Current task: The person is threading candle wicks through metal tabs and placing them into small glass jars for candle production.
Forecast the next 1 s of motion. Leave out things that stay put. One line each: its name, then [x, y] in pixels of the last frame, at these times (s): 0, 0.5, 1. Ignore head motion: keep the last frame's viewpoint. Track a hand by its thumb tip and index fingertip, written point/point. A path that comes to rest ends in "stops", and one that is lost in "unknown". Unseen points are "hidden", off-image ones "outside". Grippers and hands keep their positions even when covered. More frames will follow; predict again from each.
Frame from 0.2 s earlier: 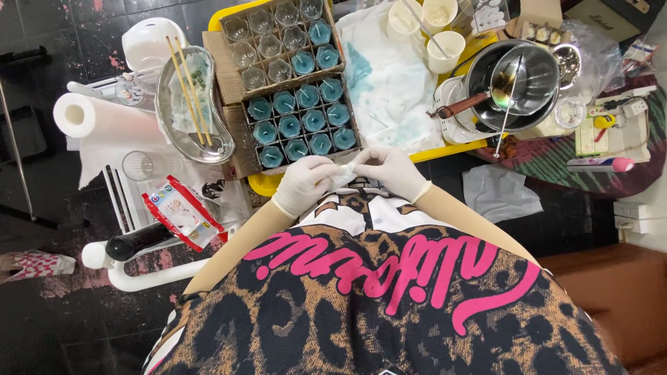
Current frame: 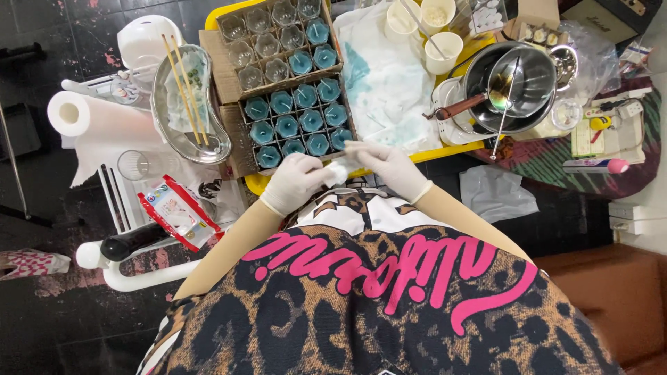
small crumpled white wipe: [335, 174] [317, 172] [312, 176]
left hand: [323, 181]/[329, 174] [319, 185]/[321, 172] [309, 162]/[303, 148]
right hand: [361, 155]/[347, 150] [378, 138]/[359, 137] [383, 156]/[366, 132]

